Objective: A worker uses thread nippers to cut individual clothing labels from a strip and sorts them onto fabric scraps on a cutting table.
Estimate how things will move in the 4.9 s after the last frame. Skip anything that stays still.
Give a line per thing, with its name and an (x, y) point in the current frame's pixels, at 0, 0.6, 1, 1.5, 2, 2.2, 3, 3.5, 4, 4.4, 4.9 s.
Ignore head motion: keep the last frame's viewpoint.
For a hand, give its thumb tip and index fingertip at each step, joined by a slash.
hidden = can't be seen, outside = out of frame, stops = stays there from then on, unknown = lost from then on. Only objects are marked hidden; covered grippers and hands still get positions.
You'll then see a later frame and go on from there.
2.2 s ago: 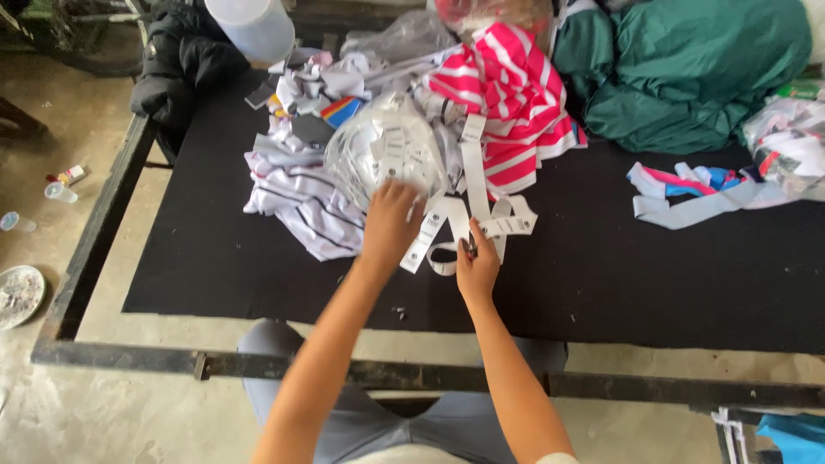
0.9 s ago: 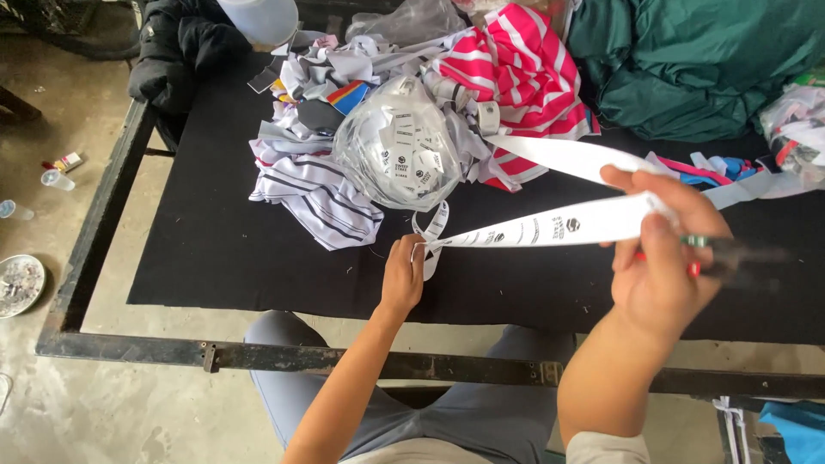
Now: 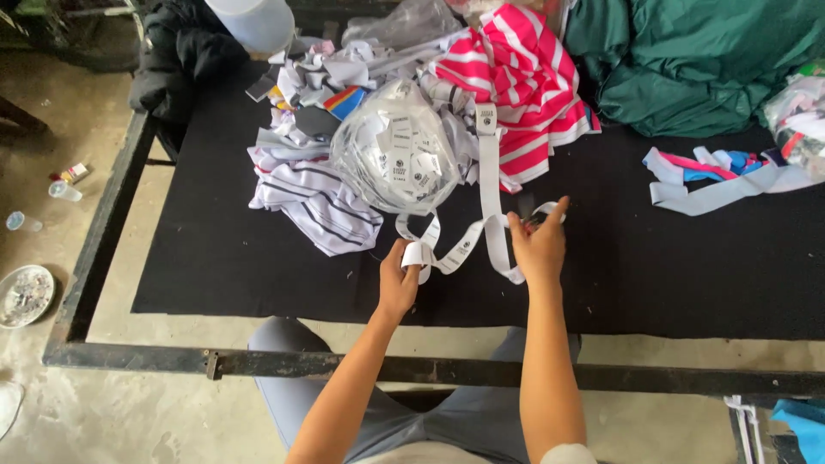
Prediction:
white printed label strip: (487, 227) (482, 188) (452, 191) (449, 214) (494, 267) (487, 256) (479, 258) (453, 271) (452, 255) (488, 250) (488, 250)
red and green thread nippers: (532, 219) (569, 233) (569, 233) (569, 233) (569, 233) (569, 233) (569, 233) (569, 233) (569, 233) (569, 233) (586, 235)
white fabric with black stripes: (317, 204) (317, 204) (317, 204) (317, 204) (317, 204) (317, 204) (317, 204) (317, 204) (307, 200) (305, 208) (301, 200)
left hand: (415, 254)/(421, 250) (420, 252)/(417, 248) (413, 254)/(408, 246) (442, 269)/(428, 268) (397, 247)/(394, 250) (389, 241)/(387, 235) (421, 253)/(408, 227) (411, 245)/(409, 250) (366, 240)/(363, 236) (321, 250)/(314, 249) (232, 191)/(221, 188)
right hand: (512, 215)/(566, 198) (448, 252)/(454, 217) (409, 280)/(408, 236) (458, 243)/(467, 214) (599, 230)/(603, 218) (528, 223)/(547, 211) (416, 275)/(415, 238) (459, 243)/(472, 212) (483, 235)/(486, 222) (569, 243)/(583, 231) (575, 238)/(599, 232)

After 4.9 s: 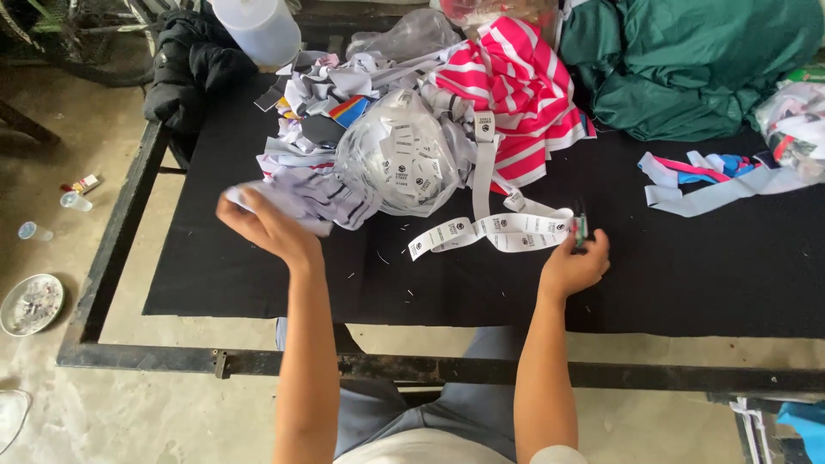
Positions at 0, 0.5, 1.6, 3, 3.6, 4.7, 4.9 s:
red and green thread nippers: (580, 227) (652, 262) (538, 245) (513, 159) (443, 253) (493, 253) (501, 254)
white fabric with black stripes: (309, 200) (304, 183) (447, 265) (429, 149) (397, 180) (398, 231) (404, 235)
left hand: (245, 191)/(234, 189) (235, 45)/(238, 55) (396, 294)/(394, 270) (300, 172)/(304, 153) (445, 262)/(447, 261) (338, 231)/(339, 229) (346, 225)/(351, 223)
right hand: (574, 238)/(596, 232) (599, 227)/(598, 217) (548, 214)/(544, 209) (533, 144)/(548, 131) (467, 254)/(461, 238) (514, 248)/(516, 236) (525, 253)/(526, 233)

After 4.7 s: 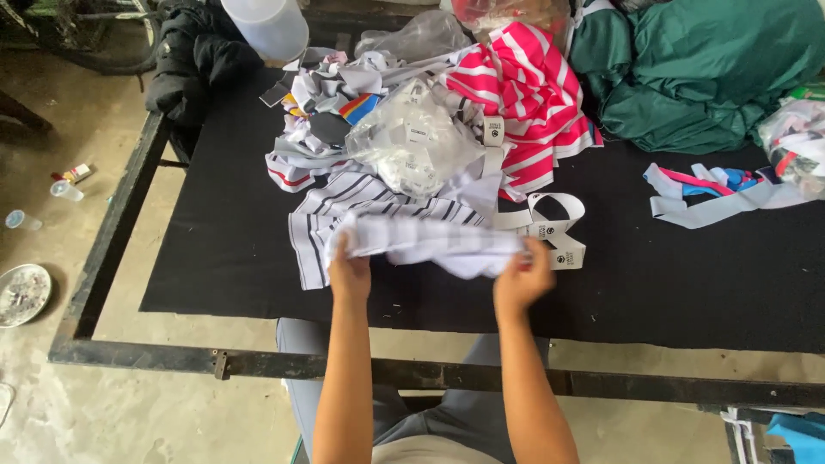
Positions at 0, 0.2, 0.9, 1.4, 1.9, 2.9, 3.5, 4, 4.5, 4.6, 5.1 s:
red and green thread nippers: (525, 260) (534, 260) (485, 263) (481, 270) (505, 259) (493, 242) (469, 249) (467, 272) (438, 272) stops
white fabric with black stripes: (406, 232) (412, 237) (429, 231) stops
left hand: (345, 231)/(344, 229) (353, 225)/(357, 223) (394, 236)/(394, 245) (431, 251)/(421, 240) (409, 251)/(388, 219) (427, 259)/(427, 249) (435, 264)/(426, 245) (417, 256)/(415, 236) (411, 261)/(395, 232) stops
right hand: (521, 253)/(524, 241) (532, 259)/(535, 238) (480, 247)/(478, 241) (473, 252)/(471, 245) (540, 249)/(502, 253) (479, 253)/(477, 250) (455, 262)/(455, 260) (454, 271)/(455, 262) (445, 272)/(433, 273) (446, 269)/(441, 289) (447, 271)/(450, 294)

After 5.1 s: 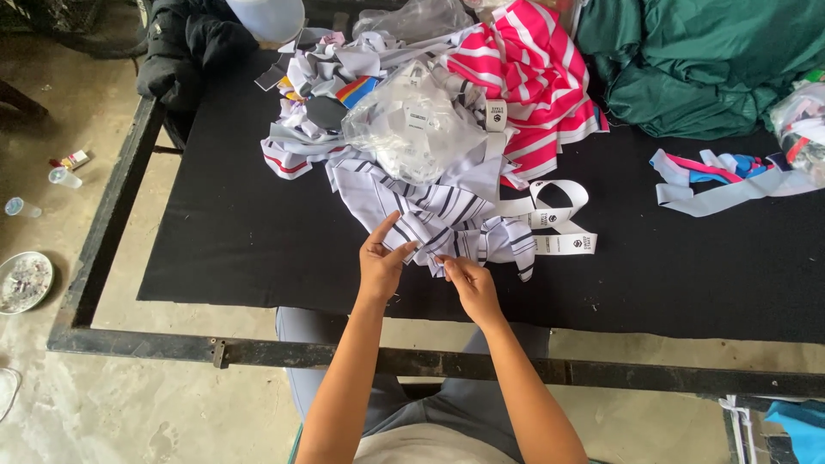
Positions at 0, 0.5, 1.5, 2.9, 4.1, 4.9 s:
left hand: (410, 253)/(394, 223) (419, 259)/(405, 226) stops
right hand: (448, 262)/(450, 285) (448, 256)/(448, 282) (452, 255)/(447, 279) (446, 259)/(445, 282) (444, 262)/(436, 265) (445, 253)/(443, 280)

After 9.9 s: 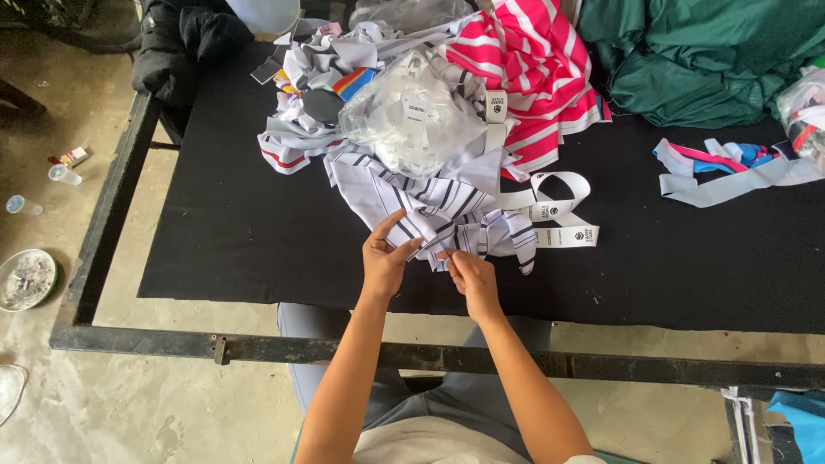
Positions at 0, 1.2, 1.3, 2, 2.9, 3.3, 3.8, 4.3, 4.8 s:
red and green thread nippers: (446, 255) hidden hidden hidden (600, 84) (661, 38) outside (655, 231) (537, 317)
white fabric with black stripes: (429, 210) (421, 217) (394, 206) (318, 163) stops
pink and white striped fabric: (532, 75) (532, 75) (532, 75) (532, 75) (524, 56) (538, 51) (614, 75) (504, 278) (271, 238)
left hand: (416, 249)/(400, 220) (392, 235)/(389, 216) (356, 207)/(351, 181) (386, 205)/(341, 183) (385, 212)/(349, 185) (383, 209)/(351, 186) (428, 213)/(392, 180) (482, 242)/(440, 182) (408, 253)/(371, 213)
right hand: (454, 245)/(448, 271) (481, 259)/(473, 241) (484, 257)/(476, 240) (494, 165)/(493, 171) (586, 79)/(579, 102) (628, 57)/(639, 46) outside/(786, 11) outside/(606, 453) (521, 324)/(496, 332)

